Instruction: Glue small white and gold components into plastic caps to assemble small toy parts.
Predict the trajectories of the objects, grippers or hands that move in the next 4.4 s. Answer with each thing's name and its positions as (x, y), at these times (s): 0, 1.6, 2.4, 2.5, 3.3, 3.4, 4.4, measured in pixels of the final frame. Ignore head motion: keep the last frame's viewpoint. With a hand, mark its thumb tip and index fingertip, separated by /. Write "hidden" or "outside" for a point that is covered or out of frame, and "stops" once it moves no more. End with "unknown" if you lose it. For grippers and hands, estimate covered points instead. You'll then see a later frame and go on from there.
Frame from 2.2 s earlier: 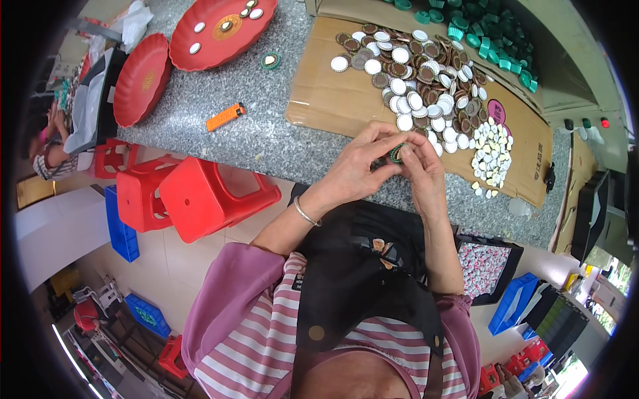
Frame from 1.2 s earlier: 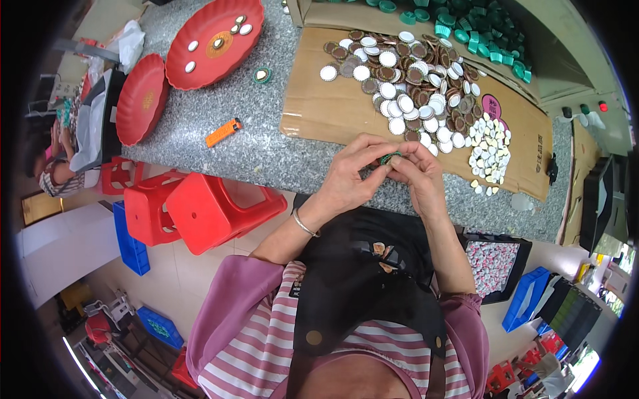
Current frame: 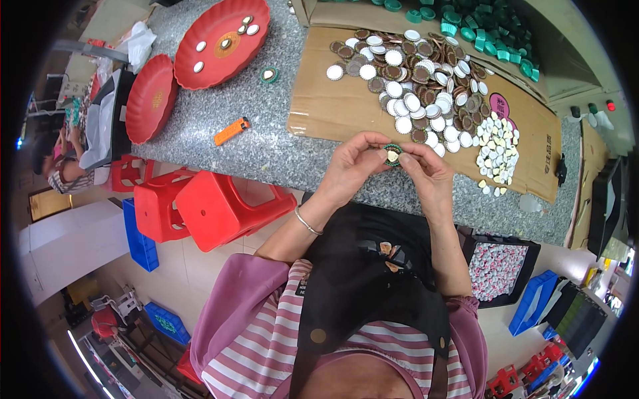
green plastic cap with heart insert: (392, 155) (398, 166) (393, 158) (394, 158) (395, 159) (395, 159) (385, 142)
left hand: (383, 153)/(389, 140) (395, 177)/(406, 152) (394, 171)/(396, 146) (392, 170)/(394, 147) (390, 165)/(393, 149) (390, 165)/(393, 148) (380, 159)/(382, 128)

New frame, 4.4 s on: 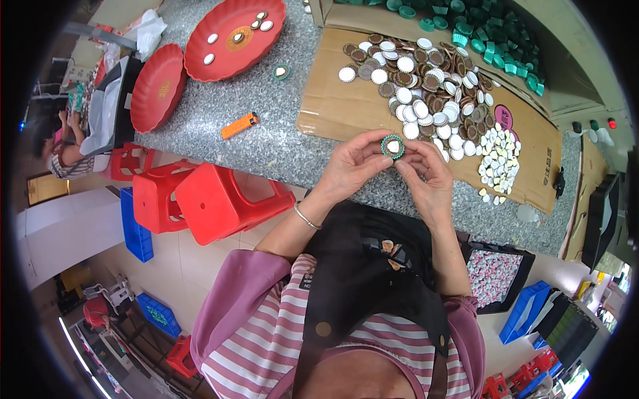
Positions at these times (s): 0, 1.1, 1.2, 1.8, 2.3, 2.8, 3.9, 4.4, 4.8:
green plastic cap with heart insert: (393, 147) (370, 143) (367, 143) (364, 147) (363, 144) (347, 132) (305, 112) (279, 92) (278, 91)
left hand: (387, 163)/(391, 133) (359, 151)/(370, 124) (361, 149)/(371, 123) (366, 154)/(372, 133) (364, 149)/(366, 129) (352, 148)/(347, 117) (312, 127)/(305, 101) (290, 105)/(277, 83) (264, 94)/(255, 84)
right hand: (399, 164)/(404, 142) (387, 153)/(386, 136) (387, 150)/(385, 136) (378, 153)/(377, 144) (376, 149)/(376, 144) (375, 159)/(376, 139) (370, 164)/(368, 149) (415, 193)/(416, 182) (462, 227)/(461, 230)

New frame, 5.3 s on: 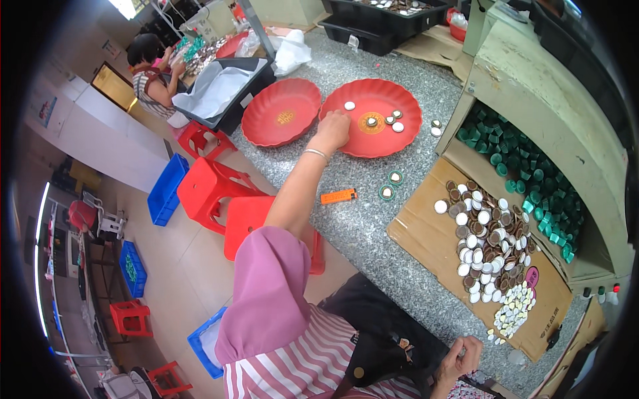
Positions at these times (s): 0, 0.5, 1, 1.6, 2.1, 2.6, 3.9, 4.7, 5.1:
white-backed brown disc: (352, 125) (362, 127) (384, 120) hidden hidden (422, 222) stops
brown disc with white heart: (349, 105) hidden hidden hidden hidden (427, 231) (442, 233) stops
brown disc with white heart: (371, 122) (371, 122) (388, 124) stops
left hand: (342, 123)/(346, 116) (360, 126)/(364, 105) (380, 131)/(393, 115) (388, 138)/(398, 126) (403, 135)/(402, 129) (410, 231)/(417, 230) (395, 131)/(389, 125) (399, 119)/(390, 117) (434, 237)/(431, 231)
right hand: (462, 341)/(462, 341) (451, 330)/(453, 331) (446, 322)/(449, 322) (444, 316)/(447, 316) (439, 319)/(443, 319) (428, 279)/(434, 266) (452, 213)/(453, 200) (449, 231)/(451, 217) (434, 252)/(438, 239)

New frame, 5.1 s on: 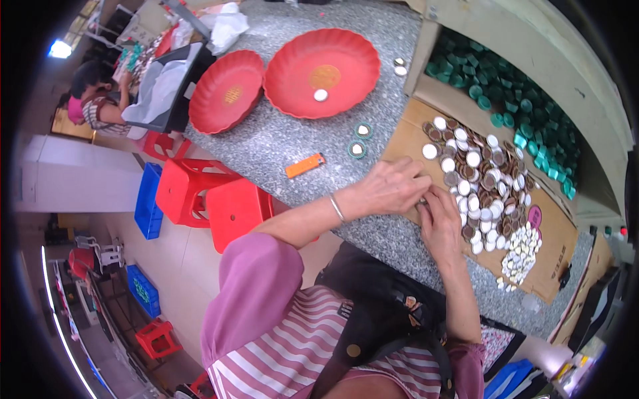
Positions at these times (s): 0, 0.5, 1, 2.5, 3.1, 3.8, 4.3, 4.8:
green plastic cap with heart insert: (357, 150) (357, 150) (357, 150) (426, 215) (428, 227) (404, 204) (366, 152) (377, 159)
white-backed brown disc: (321, 95) (321, 95) (340, 94) (413, 195) stops
left hand: (422, 191)/(417, 185) (362, 112)/(371, 98) (345, 102)/(344, 93) (416, 213)/(423, 202) (419, 235)/(429, 214) (398, 210)/(403, 188) (360, 161)/(361, 139) (400, 203)/(399, 188)
right hand: (425, 206)/(427, 192) (431, 218)/(439, 199) (431, 242)/(436, 228) (426, 222)/(431, 201) (433, 223)/(430, 215) (432, 252)/(434, 235) (495, 316)/(500, 318) (514, 319)/(525, 324)

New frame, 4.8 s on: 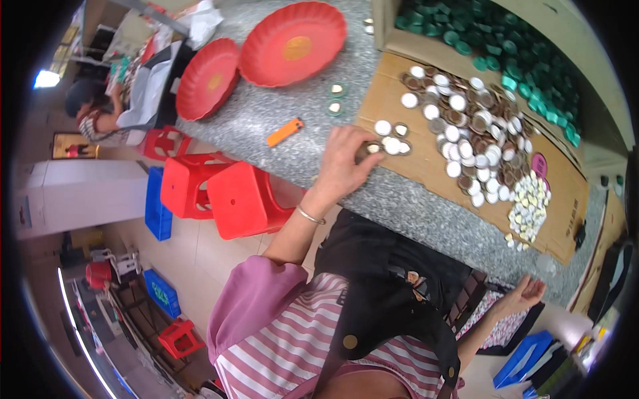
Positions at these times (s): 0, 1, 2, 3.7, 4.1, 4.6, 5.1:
small translucent glue bottle: (546, 264) (554, 265) (507, 216) (512, 223) (531, 249) (526, 245) (517, 243)
brown disc with white heart: (385, 142) hidden (461, 194) (444, 186) (452, 190) stops
left hand: (375, 156)/(370, 140) (377, 132)/(379, 122) (452, 201)/(468, 200) (438, 188)/(453, 170) (447, 194)/(462, 175) stops
right hand: (528, 273)/(541, 279) (546, 256)/(551, 252) (471, 205)/(480, 194) (488, 222)/(498, 197) (491, 249)/(516, 241) (484, 245)/(508, 233) (475, 241)/(500, 231)

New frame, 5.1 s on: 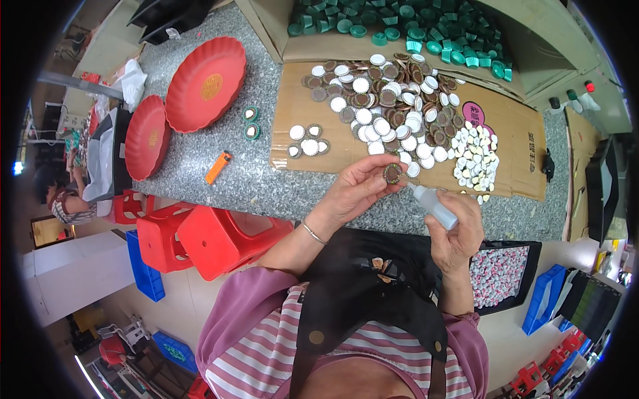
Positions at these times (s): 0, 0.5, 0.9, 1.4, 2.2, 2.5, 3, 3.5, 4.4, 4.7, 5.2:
small translucent glue bottle: (435, 206) (436, 206) (435, 207) (434, 209) (435, 208) (435, 207) (437, 206) (435, 206) (523, 213) stops
brown disc with white heart: (392, 174) (394, 176) (393, 176) (391, 172) (393, 175) (393, 178) (393, 180) (391, 174) (383, 174) (385, 177) (383, 184)
left hand: (381, 181)/(395, 158) (384, 182)/(397, 158) (383, 182)/(396, 160) (382, 180)/(393, 157) (381, 178)/(398, 162) (381, 180)/(399, 165) (382, 183)/(400, 168) (382, 179)/(394, 159) (371, 181)/(384, 159) (373, 184)/(386, 160) (368, 194)/(383, 168)

